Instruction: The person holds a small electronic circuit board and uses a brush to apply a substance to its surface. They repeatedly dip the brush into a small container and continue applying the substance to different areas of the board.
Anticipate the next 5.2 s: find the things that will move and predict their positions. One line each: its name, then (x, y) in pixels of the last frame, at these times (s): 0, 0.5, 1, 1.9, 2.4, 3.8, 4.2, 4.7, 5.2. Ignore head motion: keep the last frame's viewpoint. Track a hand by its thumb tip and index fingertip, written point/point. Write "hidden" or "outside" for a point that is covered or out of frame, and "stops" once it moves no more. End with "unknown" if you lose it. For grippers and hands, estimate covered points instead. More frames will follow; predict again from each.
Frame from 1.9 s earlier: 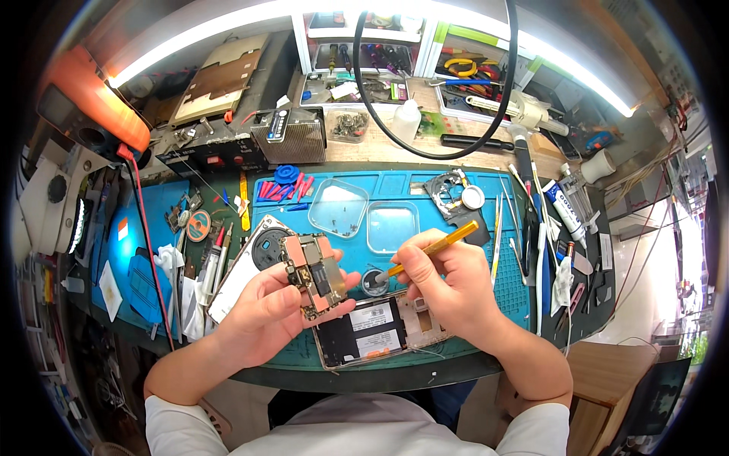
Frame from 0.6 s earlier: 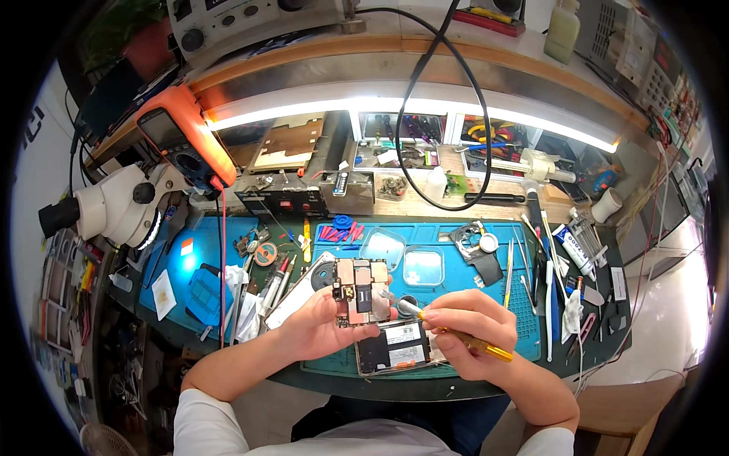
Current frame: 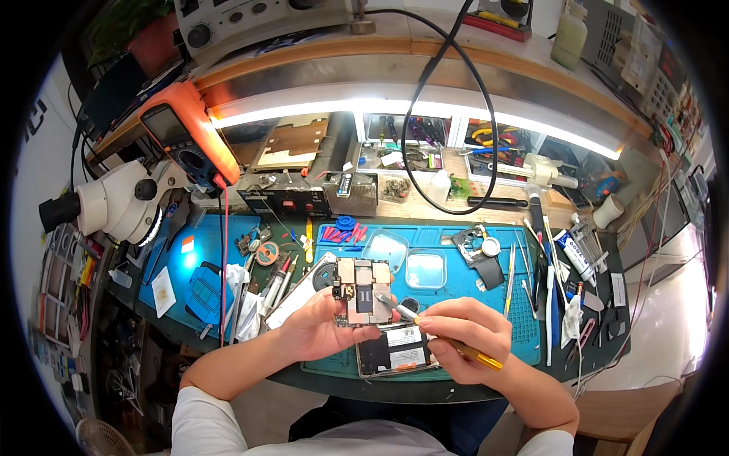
gold-handled applicator brush: (441, 334) (436, 336) (430, 339) (430, 343) (433, 337) (434, 342) (433, 340) (425, 342) (432, 346)

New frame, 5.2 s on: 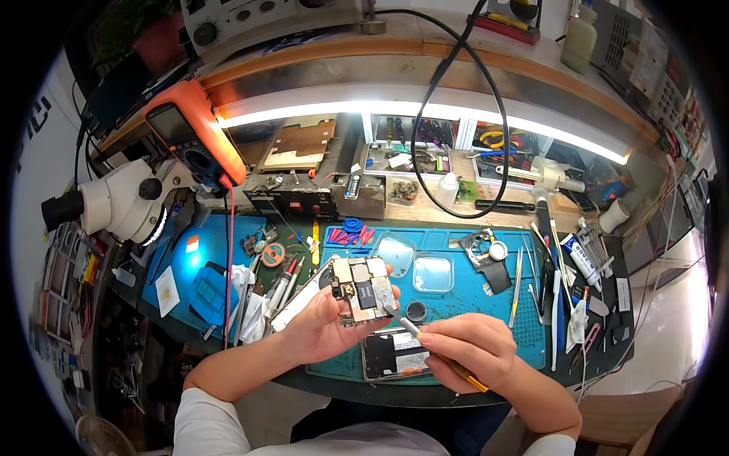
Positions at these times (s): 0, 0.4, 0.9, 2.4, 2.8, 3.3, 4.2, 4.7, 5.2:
gold-handled applicator brush: (439, 351) (440, 347) (434, 347) (436, 353) (435, 350) (437, 352) (425, 360) (429, 363) (421, 364)
right hand: (428, 351)/(424, 334) (428, 348)/(425, 331) (429, 348)/(425, 332) (424, 360)/(419, 346) (424, 359)/(419, 345) (425, 358)/(421, 344) (418, 359)/(410, 347) (423, 361)/(417, 349) (417, 363)/(410, 352)

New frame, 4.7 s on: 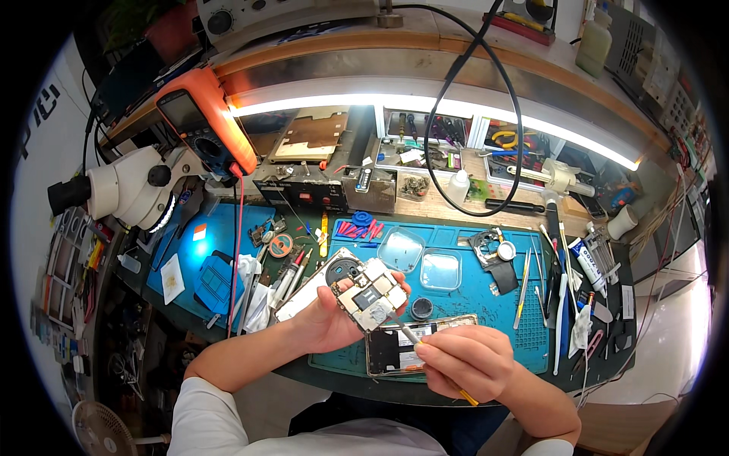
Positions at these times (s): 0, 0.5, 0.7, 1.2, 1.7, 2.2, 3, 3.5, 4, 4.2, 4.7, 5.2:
gold-handled applicator brush: (434, 360) (426, 361) (424, 361) (422, 361) (439, 357) (425, 356) (444, 349) (440, 352) (443, 347) (437, 356) stops
right hand: (428, 358)/(423, 346) (421, 360)/(416, 348) (420, 362)/(414, 350) (416, 362)/(411, 349) (430, 356)/(425, 343) (421, 355)/(415, 343) (428, 357)/(424, 331) (429, 350)/(420, 335) (430, 354)/(425, 334) (425, 354)/(417, 341) (424, 357)/(413, 348) (427, 358)/(414, 349)

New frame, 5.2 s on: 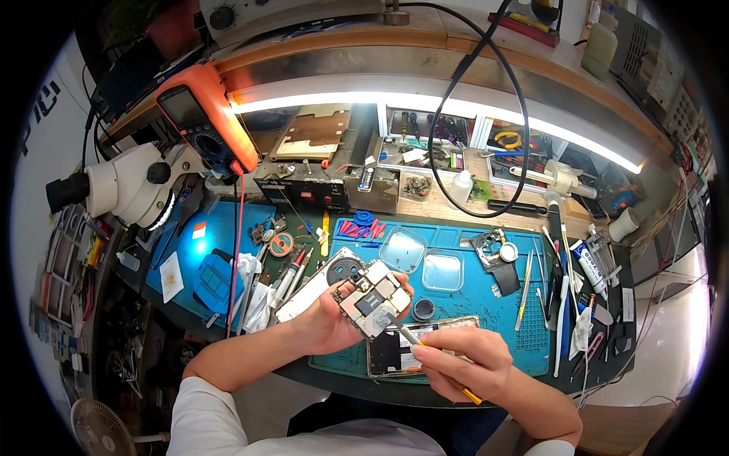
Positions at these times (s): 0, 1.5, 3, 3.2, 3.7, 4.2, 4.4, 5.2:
small phone circuit board: (372, 299) (362, 279) (379, 299) (379, 299) (379, 298) (377, 299) (373, 289) (368, 282)
gold-handled applicator brush: (434, 358) (511, 268) (466, 294) (468, 295) (473, 293) (472, 336) (442, 358) (423, 355)
left hand: (320, 298)/(402, 276) (315, 274)/(392, 259) (342, 285)/(396, 284) (341, 287)/(396, 285) (342, 282)/(397, 284) (336, 314)/(400, 274) (332, 315)/(395, 263) (330, 296)/(387, 258)
right hand: (429, 359)/(416, 351) (496, 263)/(494, 262) (441, 296)/(440, 302) (445, 295)/(441, 302) (459, 290)/(449, 298) (454, 342)/(452, 329) (432, 362)/(426, 349) (419, 356)/(411, 347)

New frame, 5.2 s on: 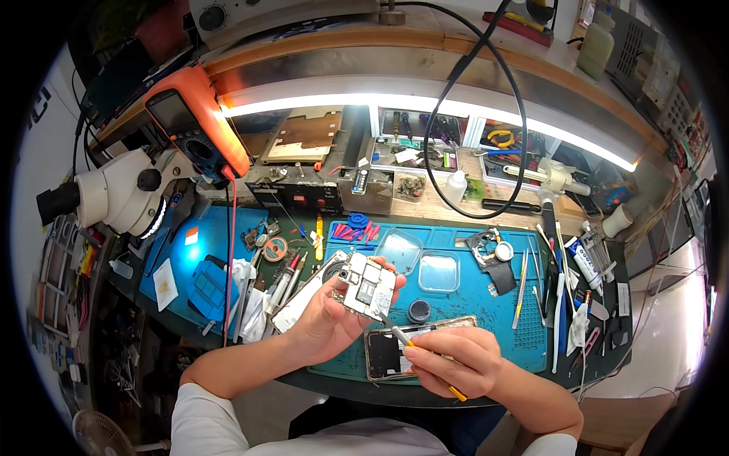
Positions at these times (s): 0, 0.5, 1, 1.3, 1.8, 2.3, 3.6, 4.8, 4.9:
small phone circuit board: (366, 286) (366, 285) (367, 285) (365, 282) (371, 288) (367, 286) (367, 284) (379, 298) (380, 298)
gold-handled applicator brush: (424, 358) (427, 357) (426, 356) (435, 353) (443, 349) (440, 352) (450, 349) (455, 301) (456, 302)
left hand: (328, 302)/(383, 261) (323, 299)/(382, 262) (324, 299)/(382, 261) (325, 298)/(379, 258) (337, 303)/(385, 261) (327, 302)/(383, 261) (321, 292)/(381, 258) (359, 297)/(386, 283) (359, 298)/(386, 283)
right hand: (419, 359)/(411, 351) (424, 358)/(418, 351) (420, 355)/(414, 348) (427, 353)/(419, 345) (431, 356)/(427, 335) (432, 353)/(424, 340) (440, 340)/(431, 328) (433, 301)/(433, 304) (433, 300)/(432, 304)

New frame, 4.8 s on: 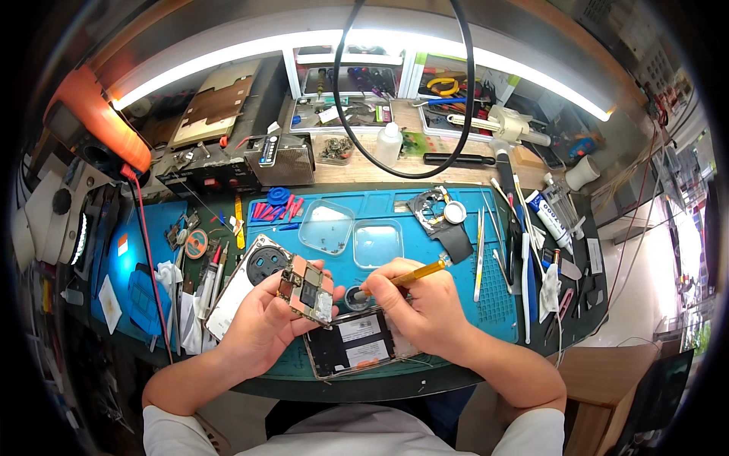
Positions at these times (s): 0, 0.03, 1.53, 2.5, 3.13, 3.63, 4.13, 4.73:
gold-handled applicator brush: (401, 280) (402, 281) (385, 359) (391, 345) (386, 344) (387, 353) (389, 356) (379, 353)
left hand: (275, 298)/(318, 266) (276, 299)/(318, 266) (271, 339)/(307, 241) (271, 345)/(310, 245) unknown
right hand: (372, 284)/(375, 286) (373, 283)/(374, 286) (379, 362)/(362, 359) (382, 340)/(364, 336) (377, 343)/(361, 337) (377, 350)/(359, 345) (378, 351)/(361, 347) (374, 355)/(358, 352)

